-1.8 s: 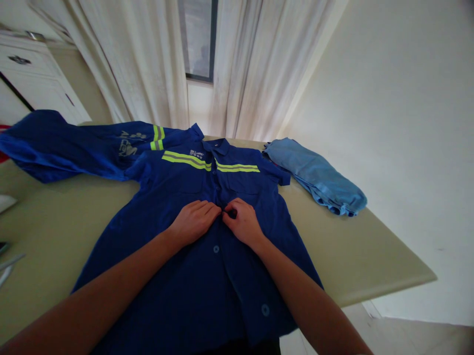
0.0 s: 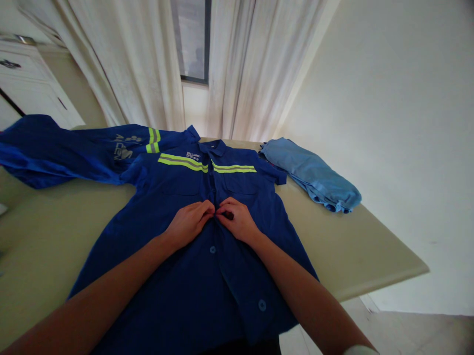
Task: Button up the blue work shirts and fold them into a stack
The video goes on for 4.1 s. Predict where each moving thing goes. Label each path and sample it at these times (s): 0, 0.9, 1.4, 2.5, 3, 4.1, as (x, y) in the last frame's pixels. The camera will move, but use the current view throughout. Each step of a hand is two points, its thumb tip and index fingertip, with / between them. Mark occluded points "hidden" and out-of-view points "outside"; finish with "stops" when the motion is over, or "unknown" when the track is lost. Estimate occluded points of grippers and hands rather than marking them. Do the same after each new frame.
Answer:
dark blue work shirt with buttons, chest pockets and reflective stripes: (213, 226) (214, 225) (214, 225) (217, 201) stops
left hand: (211, 213)/(212, 215) (214, 213)/(216, 212) (214, 213)/(217, 208) (205, 193)/(211, 197) (217, 234)/(218, 229) (215, 230)/(215, 231)
right hand: (218, 216)/(215, 216) (218, 212)/(218, 213) (219, 208)/(219, 209) (221, 216)/(224, 208) (226, 240)/(240, 234) (221, 232)/(223, 235)

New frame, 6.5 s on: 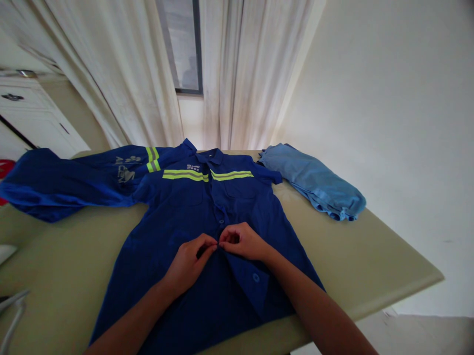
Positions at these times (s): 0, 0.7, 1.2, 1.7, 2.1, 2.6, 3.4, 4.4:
left hand: (215, 246)/(218, 247) (215, 249)/(217, 247) (213, 248)/(217, 250) (218, 248)/(218, 247) (220, 248)/(218, 244) (219, 251)/(220, 246) (215, 257)/(218, 253) (213, 256)/(216, 254)
right hand: (219, 248)/(221, 247) (221, 251)/(221, 249) (220, 251)/(220, 249) (222, 254)/(221, 250) (223, 255)/(224, 252) (223, 256)/(223, 252) (223, 261)/(223, 256) (221, 255)/(220, 253)

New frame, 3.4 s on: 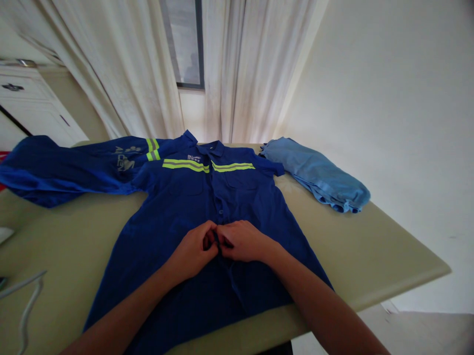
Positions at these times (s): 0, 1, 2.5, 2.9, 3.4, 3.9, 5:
dark blue work shirt with buttons, chest pockets and reflective stripes: (218, 214) (217, 214) (215, 216) (216, 216) (216, 216) (215, 221) (223, 253)
left hand: (215, 245)/(218, 241) (212, 244)/(216, 243) (222, 253)/(223, 249) (219, 253)/(226, 252) (222, 259)/(232, 253) (226, 248)/(226, 225) (221, 206)/(221, 194)
right hand: (223, 249)/(223, 245) (221, 244)/(220, 242) (220, 226)/(225, 204) (221, 221)/(226, 204) (228, 213)/(234, 195) (237, 209)/(242, 196) (254, 276)/(256, 246)

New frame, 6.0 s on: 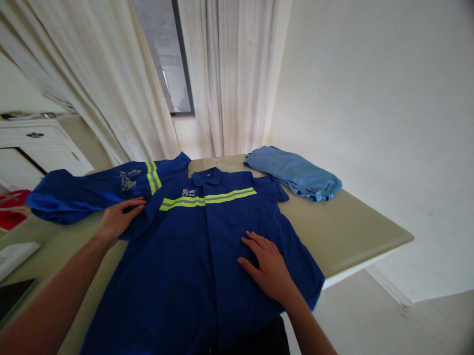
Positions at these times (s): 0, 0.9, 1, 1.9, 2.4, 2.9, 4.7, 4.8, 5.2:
left hand: (141, 201)/(141, 199) (158, 209)/(152, 201) (167, 207)/(162, 196) (220, 208)/(217, 198) (220, 208)/(217, 198) (219, 208)/(217, 199) (135, 190)/(124, 191) (137, 200)/(112, 196) (152, 214)/(147, 207)
right hand: (240, 259)/(241, 239) (242, 257)/(242, 240) (242, 257)/(242, 239) (272, 190)/(287, 185) unknown

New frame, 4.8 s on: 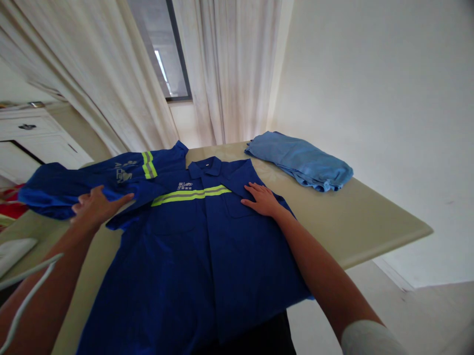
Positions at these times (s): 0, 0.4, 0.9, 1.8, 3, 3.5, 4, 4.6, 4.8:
dark blue work shirt with buttons, chest pockets and reflective stripes: (206, 245) (206, 246) (206, 245) (207, 245) (206, 244) (205, 238) (206, 233) (205, 245) (207, 244)
left hand: (131, 194)/(105, 191) (148, 209)/(144, 201) (140, 209)/(145, 195) (126, 202)/(129, 195) (150, 190)/(150, 188) (187, 171)/(182, 165) (198, 158)/(197, 158) unknown

